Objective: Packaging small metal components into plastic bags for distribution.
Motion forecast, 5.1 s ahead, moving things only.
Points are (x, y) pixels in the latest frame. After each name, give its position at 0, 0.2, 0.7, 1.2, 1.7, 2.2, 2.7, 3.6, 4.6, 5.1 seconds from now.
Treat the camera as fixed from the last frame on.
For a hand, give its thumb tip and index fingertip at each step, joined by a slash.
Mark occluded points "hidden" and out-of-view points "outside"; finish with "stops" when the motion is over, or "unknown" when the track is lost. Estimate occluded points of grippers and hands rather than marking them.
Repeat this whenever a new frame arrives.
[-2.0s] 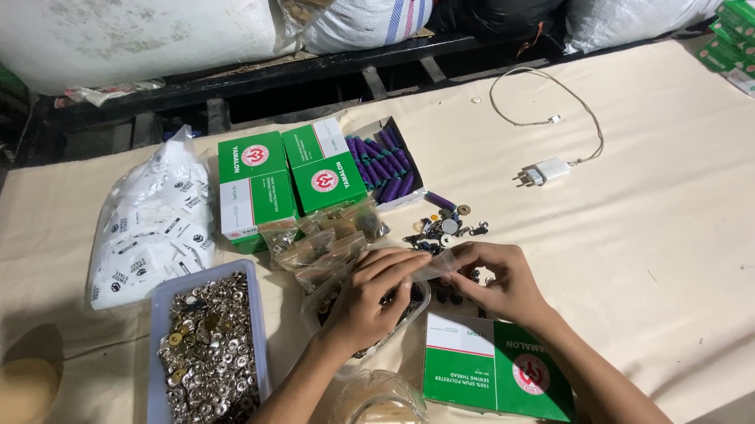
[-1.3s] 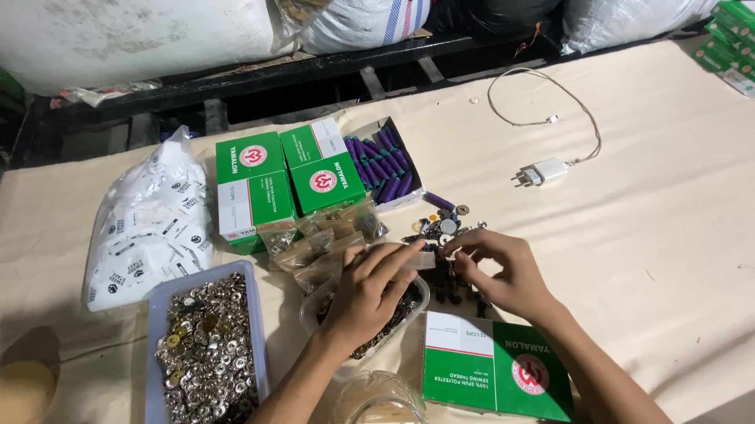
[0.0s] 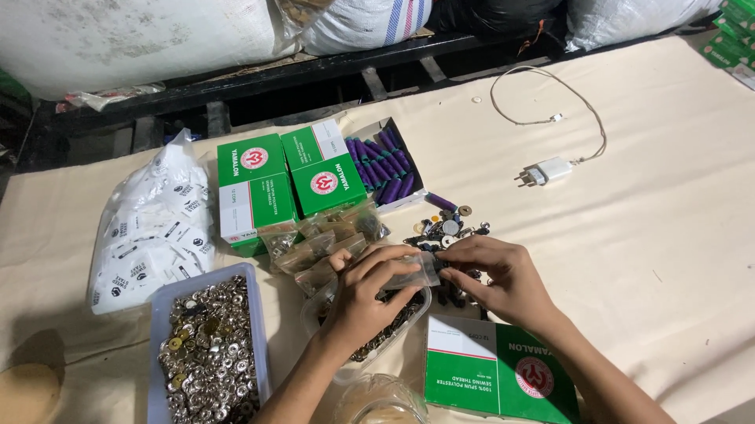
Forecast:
small clear plastic bag: (413, 273) (413, 276) (373, 242) (386, 263) (395, 275) (399, 274) (400, 272) (405, 276) (400, 265) (386, 260)
small dark metal fastener: hidden hidden hidden hidden hidden hidden (445, 244) (427, 269) hidden hidden
left hand: (422, 280)/(415, 273) (424, 287)/(419, 256) (367, 258)/(374, 219) (395, 273)/(398, 237) (420, 283)/(412, 251) (422, 283)/(413, 252) (421, 284)/(412, 249) (428, 290)/(422, 249) (403, 272)/(408, 241) (383, 270)/(396, 238)
right hand: (443, 275)/(435, 256) (454, 275)/(437, 236) (449, 276)/(428, 267) (439, 289)/(432, 285) (429, 283)/(420, 265) (434, 270)/(426, 254) (444, 258)/(442, 245) (440, 284)/(420, 266) (474, 244)/(463, 234) (457, 281)/(450, 268)

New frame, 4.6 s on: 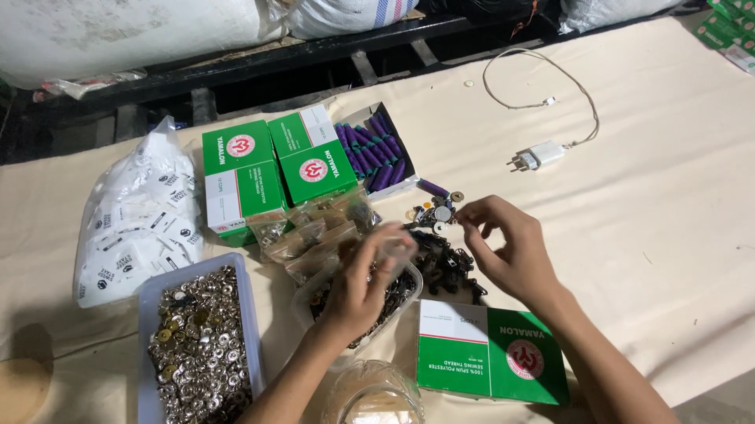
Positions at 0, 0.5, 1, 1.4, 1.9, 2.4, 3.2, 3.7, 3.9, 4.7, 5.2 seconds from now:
small clear plastic bag: (392, 252) (378, 247) (380, 243) (383, 246) (385, 245) (389, 255) (391, 260) (371, 240) (382, 252) (405, 269) (393, 251)
left hand: (394, 259)/(400, 228) (375, 257)/(387, 225) (380, 256)/(390, 219) (391, 260)/(396, 223) (392, 259)/(396, 223) (412, 271)/(394, 224) (412, 266)/(399, 230) (378, 248)/(375, 221) (404, 262)/(383, 222) (427, 285)/(420, 240) (396, 259)/(404, 238)
right hand: (465, 230)/(455, 220) (450, 268)/(443, 254) (434, 251)/(424, 238) (438, 238)/(420, 230) (419, 241)/(412, 237) (429, 246)/(423, 238) (430, 258)/(419, 253) (480, 268)/(475, 257) (473, 269)/(467, 257) (435, 266)/(429, 259) (490, 259)/(483, 250)

